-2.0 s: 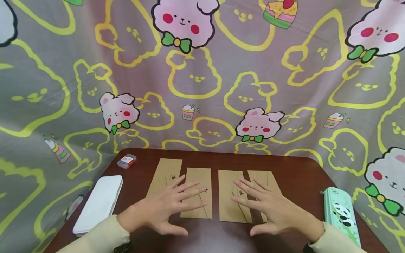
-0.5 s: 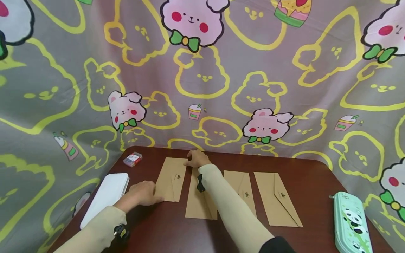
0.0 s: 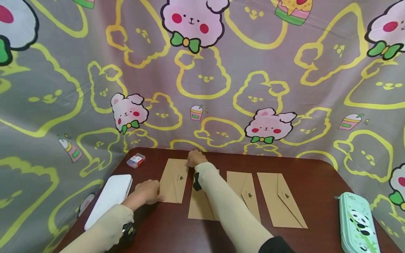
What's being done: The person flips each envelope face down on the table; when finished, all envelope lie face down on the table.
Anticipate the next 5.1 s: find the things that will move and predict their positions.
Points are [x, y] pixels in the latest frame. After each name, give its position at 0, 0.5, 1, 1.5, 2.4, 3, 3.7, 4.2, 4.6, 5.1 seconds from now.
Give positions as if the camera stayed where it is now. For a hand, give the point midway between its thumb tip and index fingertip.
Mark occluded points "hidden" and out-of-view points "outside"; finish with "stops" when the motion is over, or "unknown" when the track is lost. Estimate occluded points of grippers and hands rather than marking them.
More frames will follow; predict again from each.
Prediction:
left hand: [159, 198] [160, 200] [160, 201] [164, 204] [172, 200] [170, 187] [175, 185] stops
right hand: [186, 163] [188, 159] [185, 158] [183, 153] [179, 151] [178, 151] [176, 152] [176, 151] [178, 153] [179, 160]

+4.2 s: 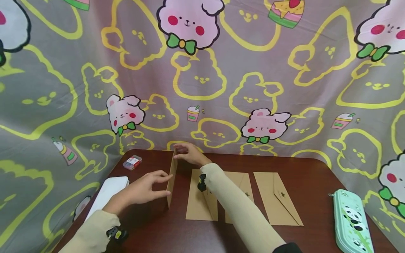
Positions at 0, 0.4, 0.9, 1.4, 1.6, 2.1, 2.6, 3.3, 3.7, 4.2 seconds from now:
brown paper envelope: [172, 177] [172, 177] [172, 177] [172, 177] [171, 176] [169, 175] [169, 175] [169, 176] [167, 179] [166, 188]
left hand: [171, 186] [171, 185] [171, 186] [170, 186] [169, 186] [164, 184] [159, 186] [154, 192] [152, 195] [151, 207]
right hand: [173, 152] [175, 154] [176, 161] [175, 165] [176, 163] [177, 161] [180, 158] [181, 156] [180, 159] [180, 168]

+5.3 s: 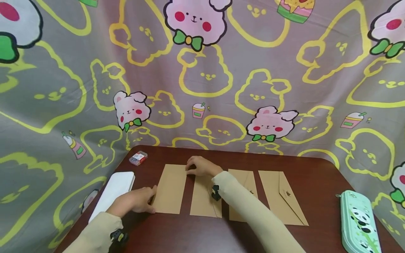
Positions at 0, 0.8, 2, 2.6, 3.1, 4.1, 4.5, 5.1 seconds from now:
left hand: [155, 199] [198, 205] [196, 211] [198, 211] [197, 206] [195, 212] [198, 209] [201, 209]
right hand: [186, 172] [222, 171] [219, 166] [219, 168] [219, 169] [218, 166] [216, 163] [215, 161]

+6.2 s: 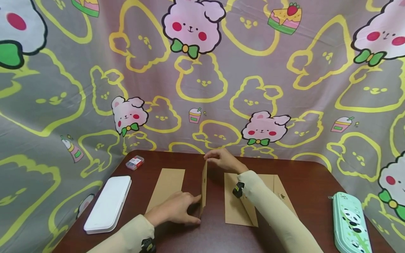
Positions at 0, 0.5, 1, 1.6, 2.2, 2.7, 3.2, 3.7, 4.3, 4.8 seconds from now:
left hand: [201, 209] [201, 206] [205, 195] [208, 200] [207, 200] [207, 200] [204, 200] [199, 197] [193, 202] [191, 206]
right hand: [205, 160] [204, 160] [203, 159] [202, 158] [202, 166] [202, 173] [203, 174] [211, 166] stops

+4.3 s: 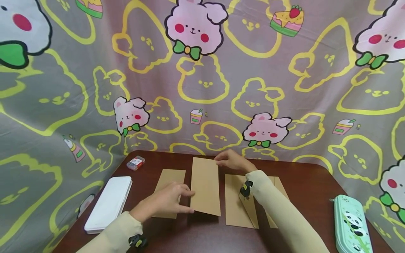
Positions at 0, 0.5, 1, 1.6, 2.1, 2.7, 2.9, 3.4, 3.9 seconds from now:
brown paper envelope: [206, 185] [205, 186] [202, 192] stops
left hand: [194, 203] [192, 207] [189, 210] [186, 217] [185, 217] [213, 212] [227, 216] [233, 224] [233, 224]
right hand: [215, 163] [214, 165] [213, 171] [211, 175] [212, 176] [235, 174] [245, 179] [247, 182] [249, 178]

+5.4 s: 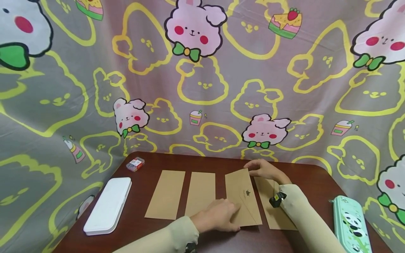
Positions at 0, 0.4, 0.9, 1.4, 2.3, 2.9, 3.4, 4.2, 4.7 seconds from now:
brown paper envelope: [242, 197] [243, 195] [242, 193] [241, 193] [241, 193] [241, 192] [241, 192] [238, 188] [241, 192]
left hand: [237, 222] [243, 213] [241, 217] [238, 218] [250, 207] [251, 208] [251, 210] [241, 207] [237, 214]
right hand: [246, 171] [244, 168] [241, 166] [238, 165] [237, 166] [236, 174] [236, 177] [241, 171] [247, 170]

